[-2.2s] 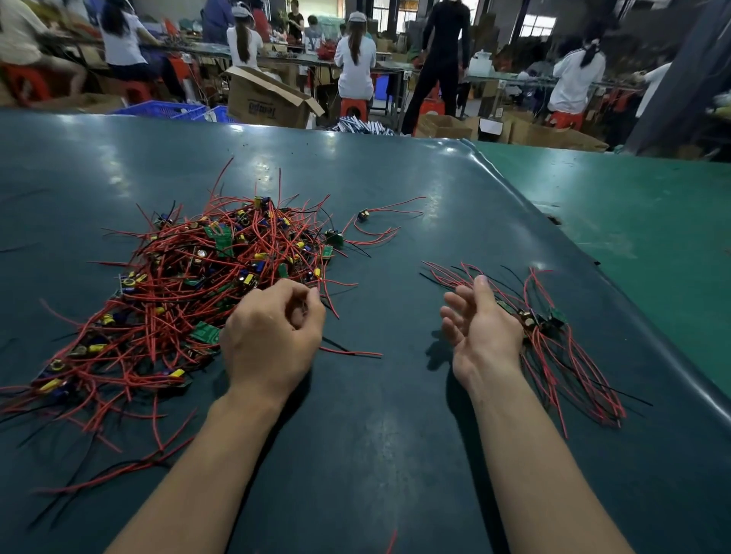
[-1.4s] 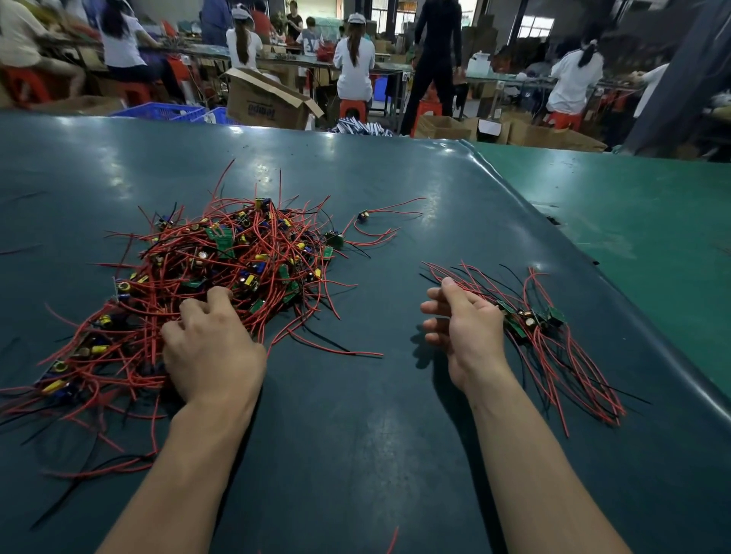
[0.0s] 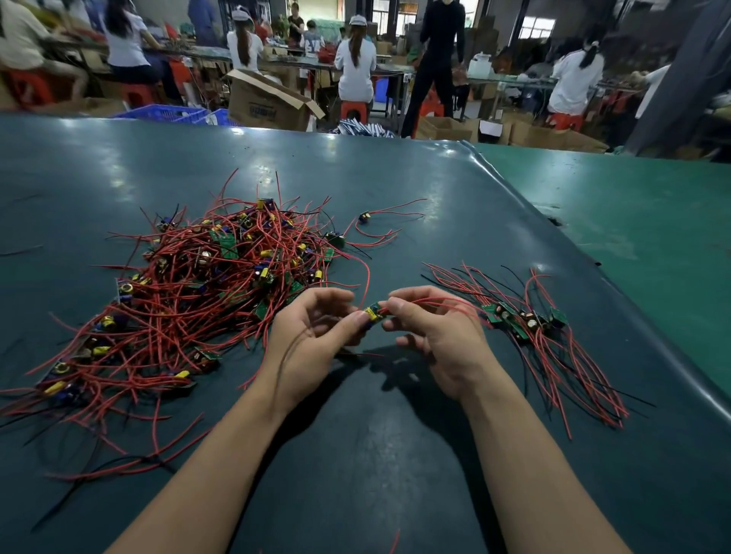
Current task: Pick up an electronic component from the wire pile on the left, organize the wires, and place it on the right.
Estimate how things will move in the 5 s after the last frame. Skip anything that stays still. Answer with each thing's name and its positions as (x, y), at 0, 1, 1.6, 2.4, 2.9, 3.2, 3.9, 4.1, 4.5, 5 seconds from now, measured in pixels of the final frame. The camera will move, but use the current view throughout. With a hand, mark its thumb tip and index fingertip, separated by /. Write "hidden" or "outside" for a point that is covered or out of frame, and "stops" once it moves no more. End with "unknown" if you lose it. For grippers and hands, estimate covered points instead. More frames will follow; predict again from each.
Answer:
small green circuit board with red and black wires: (375, 312) (368, 305) (376, 313) (379, 318) (365, 313) (344, 309) (372, 303) stops
left hand: (363, 318)/(356, 299) (368, 320)/(360, 303) (376, 326)/(366, 318) (376, 330)/(365, 322) (367, 324)/(355, 313) (359, 318)/(339, 306) (372, 321)/(367, 285) (366, 312)/(357, 282) (362, 311)/(364, 286) (367, 307)/(360, 285)
right hand: (386, 306)/(392, 299) (384, 300)/(388, 302) (429, 283)/(421, 283) (461, 274)/(447, 289) (415, 289)/(406, 293) (440, 291)/(458, 276) (384, 293)/(381, 284) (387, 286)/(383, 290) (390, 281)/(379, 288) (420, 274)/(409, 283)

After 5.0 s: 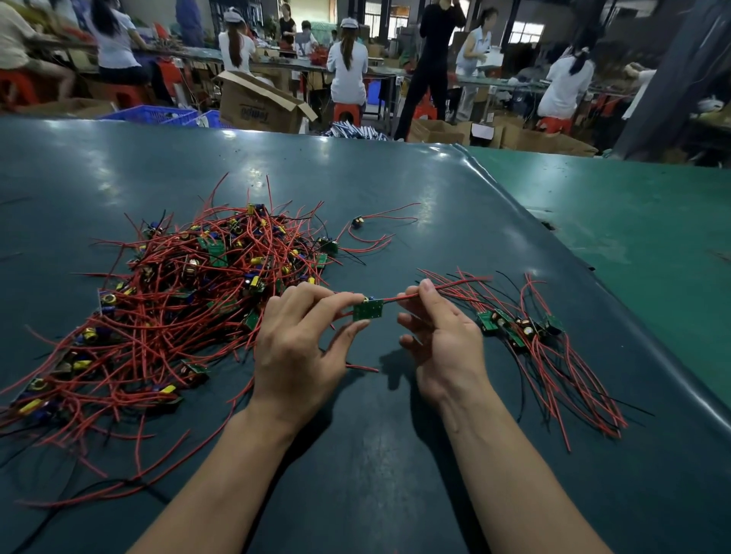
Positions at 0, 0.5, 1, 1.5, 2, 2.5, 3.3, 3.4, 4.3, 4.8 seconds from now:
small green circuit board with red and black wires: (367, 310) (366, 316) (362, 317) (348, 303) (368, 319) (360, 312) (515, 294) (511, 304) (502, 312) (497, 317)
left hand: (361, 318)/(354, 295) (363, 325)/(354, 303) (358, 328)/(350, 306) (351, 314)/(339, 295) (366, 324)/(361, 302) (355, 320)/(344, 300) (281, 297)/(281, 287) (288, 301)/(289, 292) (263, 300)/(255, 300) (240, 293)/(221, 258)
right hand: (415, 282)/(404, 292) (435, 285)/(419, 296) (446, 292)/(451, 294) (442, 283)/(426, 298) (379, 302)/(376, 327) (488, 289)/(485, 296) (525, 288)/(536, 298) (518, 304)/(516, 312) (493, 305)/(477, 303) (431, 295)/(412, 314)

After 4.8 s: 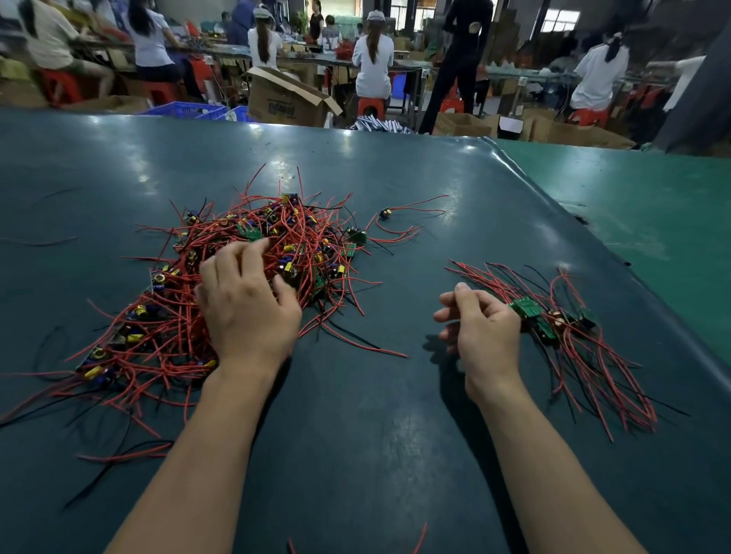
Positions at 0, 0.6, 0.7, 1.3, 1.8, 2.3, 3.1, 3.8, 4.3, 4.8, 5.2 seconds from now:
small green circuit board with red wires: hidden hidden hidden hidden hidden (290, 166) (396, 300) (416, 246) (402, 238) (391, 230) (391, 230)
small green circuit board with red and black wires: hidden hidden hidden hidden (305, 305) (305, 305) (305, 305) (305, 305) (305, 305) (345, 257) (384, 209)
left hand: (277, 277)/(259, 244) (228, 221)/(220, 217) (261, 231)/(259, 224) (256, 237)/(256, 233) (302, 274)/(306, 267) (297, 172)/(289, 168) (392, 312)/(389, 294) (378, 288)/(386, 300) (396, 316)/(397, 330) (397, 340)/(406, 343) (379, 285)/(384, 289)
right hand: (461, 284)/(442, 303) (451, 284)/(435, 304) (447, 284)/(431, 305) (449, 288)/(434, 307) (444, 288)/(431, 308) (444, 288)/(430, 309) (404, 305)/(400, 295) (423, 248)/(415, 246) (327, 265)/(327, 270) (296, 263)/(321, 267) (385, 203)/(388, 200)

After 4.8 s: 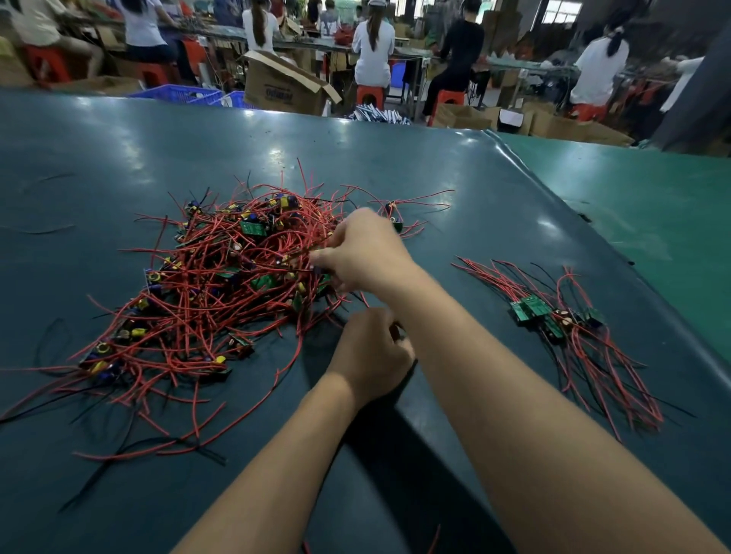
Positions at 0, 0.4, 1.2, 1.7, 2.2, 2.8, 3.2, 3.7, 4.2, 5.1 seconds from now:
small green circuit board with red and black wires: (356, 253) (399, 205) (410, 300) (412, 295) (410, 294) (417, 294) (406, 287) (417, 297) (414, 296) (412, 293)
left hand: (406, 337)/(415, 340) (389, 282)/(395, 286) (401, 293)/(404, 292) (405, 291)/(407, 287) (406, 295)/(403, 286) (408, 295)/(410, 288) (396, 290)/(398, 282) (410, 300)/(412, 294) (406, 298)/(406, 290) (412, 293)/(406, 290)
right hand: (304, 258)/(329, 262) (401, 199)/(403, 195) (434, 287)/(430, 288) (443, 279)/(441, 296) (442, 288)/(437, 280) (458, 275)/(469, 290) (478, 270)/(488, 286) (428, 288)/(421, 287) (425, 285)/(429, 306) (418, 294)/(413, 290)

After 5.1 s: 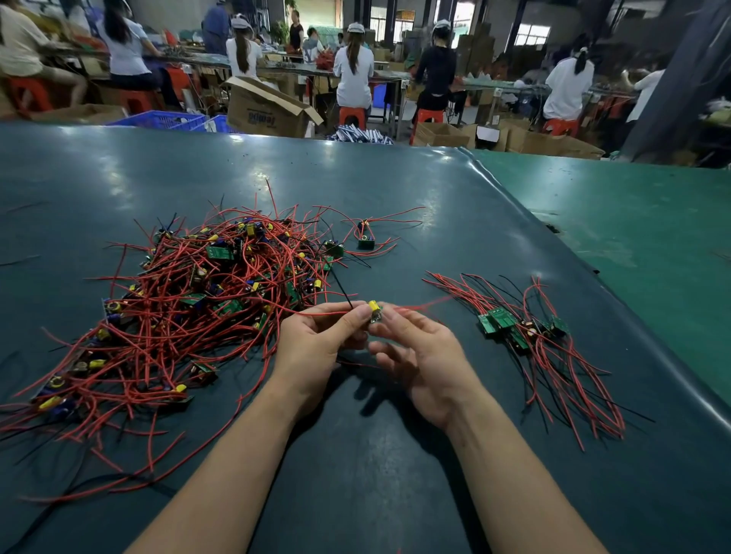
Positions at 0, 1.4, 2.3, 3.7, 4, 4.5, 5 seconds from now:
small green circuit board with red and black wires: (373, 311) (391, 325) (376, 314) (388, 361) (382, 369) (369, 369) (378, 349)
left hand: (371, 311)/(370, 308) (385, 330)/(385, 322) (374, 318)/(370, 309) (393, 342)/(397, 352) (405, 360)/(399, 357) (385, 354)/(387, 367) (392, 335)/(397, 342)
right hand: (380, 312)/(376, 307) (476, 298)/(483, 293) (387, 311)/(385, 315) (391, 332)/(378, 337) (414, 304)/(406, 317) (436, 296)/(432, 323) (407, 305)/(385, 325)

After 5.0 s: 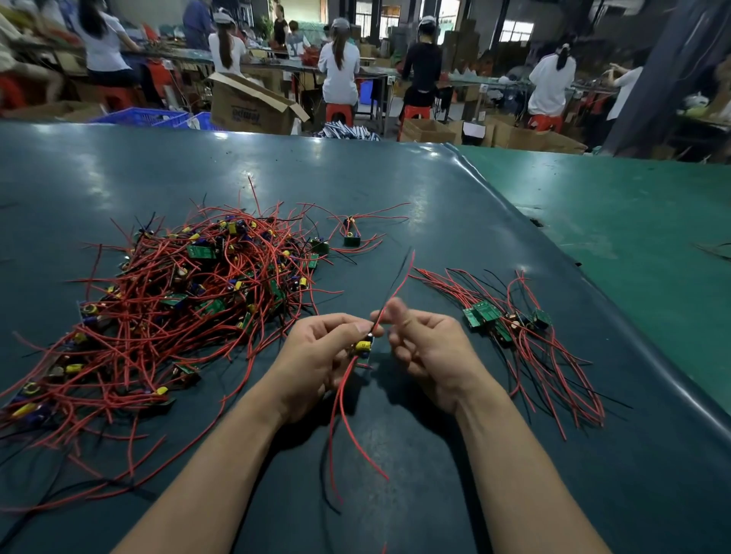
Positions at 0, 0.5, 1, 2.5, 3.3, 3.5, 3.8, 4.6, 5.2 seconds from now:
small green circuit board with red and black wires: (363, 345) (357, 349) (368, 343) (533, 337) stops
small green circuit board with red and black wires: (212, 307) (212, 307) (212, 307) (211, 310) (213, 300) (215, 277) (385, 319) (369, 323) (375, 324)
left hand: (376, 331)/(382, 338) (376, 339)/(376, 338) (366, 326)/(376, 315) (221, 313)/(197, 290) (221, 285)/(190, 268) (224, 267)/(198, 256) (392, 345)/(408, 332) (350, 316)/(361, 322) (359, 319)/(343, 315)
right hand: (391, 300)/(371, 321) (434, 279)/(414, 309) (371, 329)/(368, 344) (394, 316)/(385, 319) (393, 315)/(383, 319) (391, 317)/(381, 320) (389, 297)/(363, 314) (382, 312)/(381, 311) (389, 309)/(391, 313)

